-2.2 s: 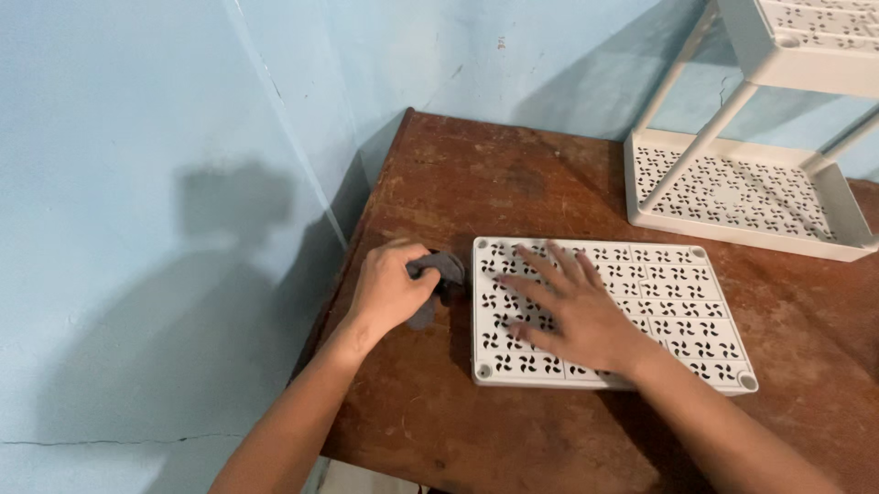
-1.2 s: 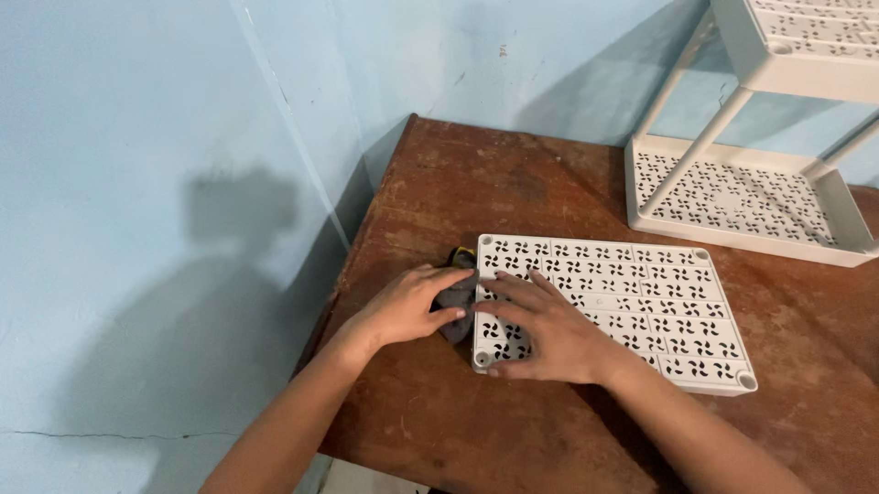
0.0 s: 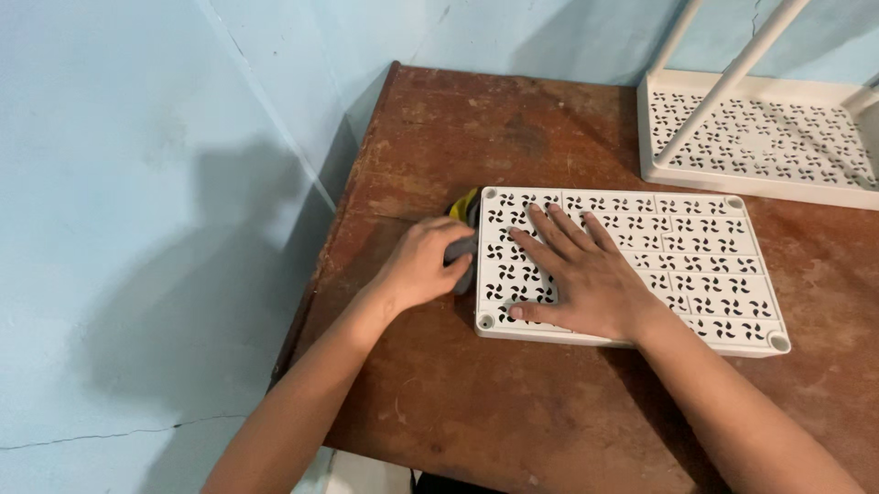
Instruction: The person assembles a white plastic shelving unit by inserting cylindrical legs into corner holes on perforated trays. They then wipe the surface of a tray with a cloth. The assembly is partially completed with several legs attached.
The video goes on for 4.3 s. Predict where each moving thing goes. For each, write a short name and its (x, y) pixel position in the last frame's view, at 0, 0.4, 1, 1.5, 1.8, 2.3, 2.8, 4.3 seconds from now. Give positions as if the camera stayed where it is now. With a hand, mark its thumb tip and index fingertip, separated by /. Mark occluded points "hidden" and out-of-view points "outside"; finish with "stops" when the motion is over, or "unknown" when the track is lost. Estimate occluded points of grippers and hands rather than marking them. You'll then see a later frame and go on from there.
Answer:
dark gray and yellow cloth: (463, 242) (468, 215) (459, 282) (472, 218) (470, 279) (494, 190) (482, 242) (480, 257)
white perforated tray without legs: (625, 266) (626, 263) (628, 267) (631, 259) (641, 249) (644, 252) (649, 251) (651, 249)
left hand: (466, 258)/(471, 234) (471, 229)/(475, 207) (463, 296)/(466, 270) (476, 234)/(482, 212) (473, 290)/(479, 267) (497, 207)/(502, 186) (488, 255)/(493, 231) (484, 271)/(489, 249)
right hand: (510, 316)/(511, 228) (512, 309)/(512, 225) (510, 308)/(526, 236) (513, 319)/(525, 228) (521, 316)/(534, 224) (526, 313)/(541, 222) (528, 308)/(543, 220) (535, 304)/(540, 226)

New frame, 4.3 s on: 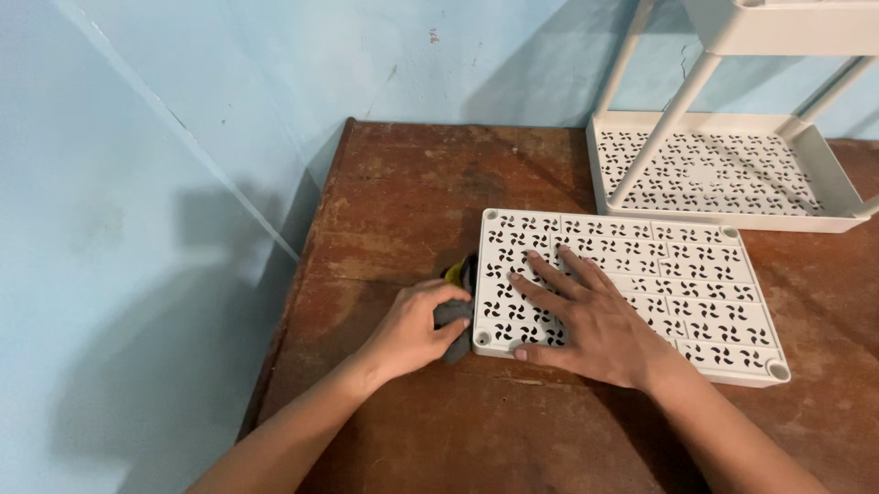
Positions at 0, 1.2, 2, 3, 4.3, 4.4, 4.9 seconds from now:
dark gray and yellow cloth: (456, 310) (467, 230) (465, 247) (467, 247) (463, 324) (466, 303) (467, 279)
left hand: (462, 324)/(465, 301) (474, 242)/(474, 223) (474, 257)/(475, 237) (476, 257)/(476, 235) (473, 335)/(473, 315) (474, 314)/(474, 296) (477, 290)/(477, 269)
right hand: (515, 357)/(513, 274) (519, 362)/(514, 276) (528, 356)/(527, 258) stops

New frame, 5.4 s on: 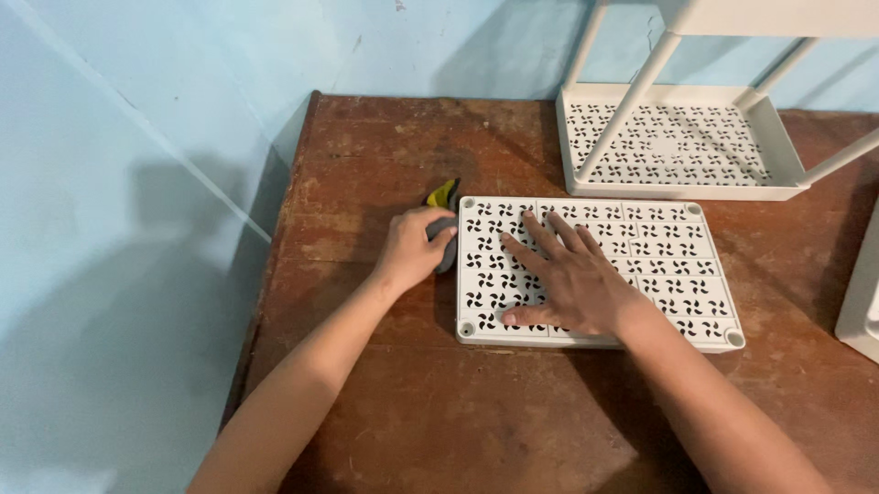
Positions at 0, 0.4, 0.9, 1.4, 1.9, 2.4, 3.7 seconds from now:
dark gray and yellow cloth: (444, 224) (444, 272) (446, 245) (443, 292) (511, 244) (588, 245) (518, 212)
left hand: (453, 230)/(453, 215) (454, 283)/(450, 266) (455, 251)/(452, 235) (453, 303)/(453, 281) (490, 245)/(488, 235) (489, 269)/(486, 222) (477, 287)/(461, 191)
right hand: (502, 326)/(501, 232) (506, 324)/(507, 234) (509, 331)/(504, 236) (507, 327)/(501, 238) (530, 323)/(545, 229) (607, 278)/(594, 221) (524, 234)/(505, 198)

